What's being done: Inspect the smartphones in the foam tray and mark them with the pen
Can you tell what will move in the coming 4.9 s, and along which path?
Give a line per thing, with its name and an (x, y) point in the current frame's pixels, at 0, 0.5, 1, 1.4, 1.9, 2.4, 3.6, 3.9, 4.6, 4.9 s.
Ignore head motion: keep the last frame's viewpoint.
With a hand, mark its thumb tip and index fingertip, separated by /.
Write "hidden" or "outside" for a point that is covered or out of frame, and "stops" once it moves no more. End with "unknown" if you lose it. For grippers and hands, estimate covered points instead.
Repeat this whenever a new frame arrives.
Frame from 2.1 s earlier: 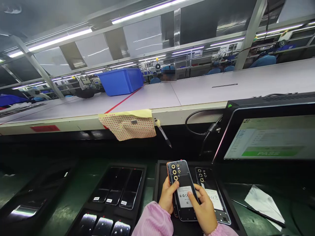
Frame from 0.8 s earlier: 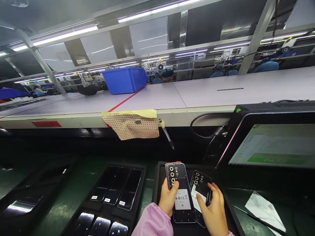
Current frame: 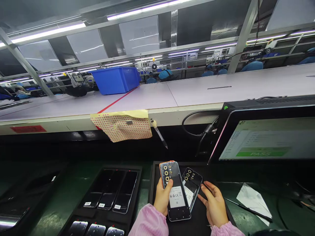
stack of orange and blue smartphones: (175, 190) (175, 190) (177, 194) (178, 195) (174, 190) (174, 190) (175, 192) (174, 192) (178, 191) (195, 201)
light blue smartphone: (190, 189) (190, 189) (191, 188) (192, 187) (195, 192) (201, 186) (194, 191) (191, 192) (185, 197) (197, 210)
left hand: (172, 178)/(171, 175) (172, 178)/(170, 176) (175, 181)/(173, 179) (176, 181)/(174, 180) (171, 178)/(169, 177) (172, 179)/(169, 175) (174, 180)/(174, 177) (175, 181)/(175, 177) (187, 199)/(183, 182) (188, 218)/(193, 200)
right hand: (203, 183)/(206, 182) (204, 183)/(206, 181) (204, 184)/(205, 181) (210, 182)/(210, 182) (194, 189)/(195, 185) (204, 181)/(201, 174) (202, 180)/(193, 176) (198, 181)/(190, 177) (203, 186)/(212, 176) (203, 190)/(199, 185)

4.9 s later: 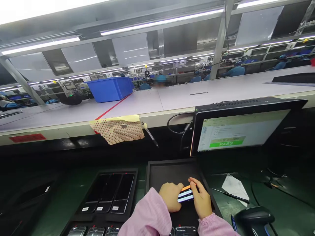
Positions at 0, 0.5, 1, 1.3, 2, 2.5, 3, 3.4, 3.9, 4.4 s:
stack of orange and blue smartphones: (185, 192) (176, 192) stops
light blue smartphone: (186, 199) (177, 199) (177, 199) (177, 200) (177, 198) stops
left hand: (179, 207)/(183, 192) (160, 186)/(162, 185) (162, 187)/(165, 190) stops
right hand: (191, 182)/(189, 178) (192, 183)/(187, 180) (187, 186)/(183, 183) (184, 187)/(184, 181) (187, 201)/(188, 193) (186, 204)/(184, 192) (185, 203)/(183, 194) (188, 204)/(188, 199) (188, 203)/(188, 198) (184, 205)/(184, 197)

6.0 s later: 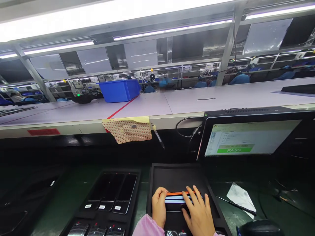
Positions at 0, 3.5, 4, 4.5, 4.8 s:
stack of orange and blue smartphones: (179, 197) (194, 234) (194, 228) (192, 221) (192, 219)
light blue smartphone: (179, 203) outside outside (193, 230) (193, 229)
left hand: (166, 190)/(168, 195) (172, 212)/(187, 215) (172, 208)/(187, 212) (172, 207)/(185, 211) (172, 206)/(185, 210)
right hand: (188, 206)/(181, 193) (205, 219)/(191, 216) (203, 214)/(190, 214) (203, 210)/(191, 213) (203, 210)/(191, 213)

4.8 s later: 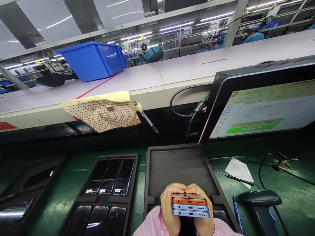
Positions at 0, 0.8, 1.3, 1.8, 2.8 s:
stack of orange and blue smartphones: (190, 204) (187, 194) (180, 181) (180, 179) (179, 175)
light blue smartphone: (191, 214) (188, 202) (180, 187) (175, 184) (176, 169)
left hand: (169, 192)/(182, 194) (169, 189)/(182, 192) (178, 199)/(165, 179) (194, 195)/(180, 169) (170, 184)/(169, 165)
right hand: (202, 194)/(188, 198) (197, 188)/(185, 193) (176, 195)/(177, 183) (176, 208)/(184, 178) (171, 185)/(179, 175)

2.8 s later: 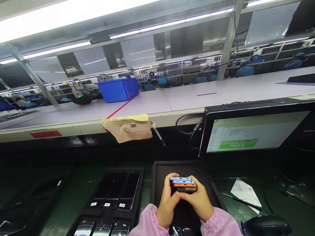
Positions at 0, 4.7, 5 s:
stack of orange and blue smartphones: (184, 185) (179, 199) (200, 196)
light blue smartphone: (182, 179) (178, 192) (199, 188)
left hand: (177, 190)/(176, 175) (177, 192)/(184, 199) (179, 190)/(186, 191)
right hand: (177, 194)/(184, 186) (171, 192)/(180, 199) (210, 185)/(215, 195)

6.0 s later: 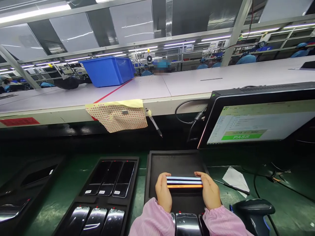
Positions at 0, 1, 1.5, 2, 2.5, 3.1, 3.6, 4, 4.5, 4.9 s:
left hand: (164, 175)/(170, 176) (164, 175)/(171, 178) (164, 176)/(171, 178) (164, 175)/(170, 177) (164, 176)/(171, 178) (169, 179)/(169, 174) stops
right hand: (203, 176)/(196, 173) (191, 179)/(191, 182) (193, 176)/(192, 182) (191, 176)/(192, 183) (192, 179)/(191, 184) (193, 173)/(191, 178) (192, 174)/(191, 179) (190, 174)/(191, 179) (191, 174)/(191, 179) (231, 173)/(239, 184)

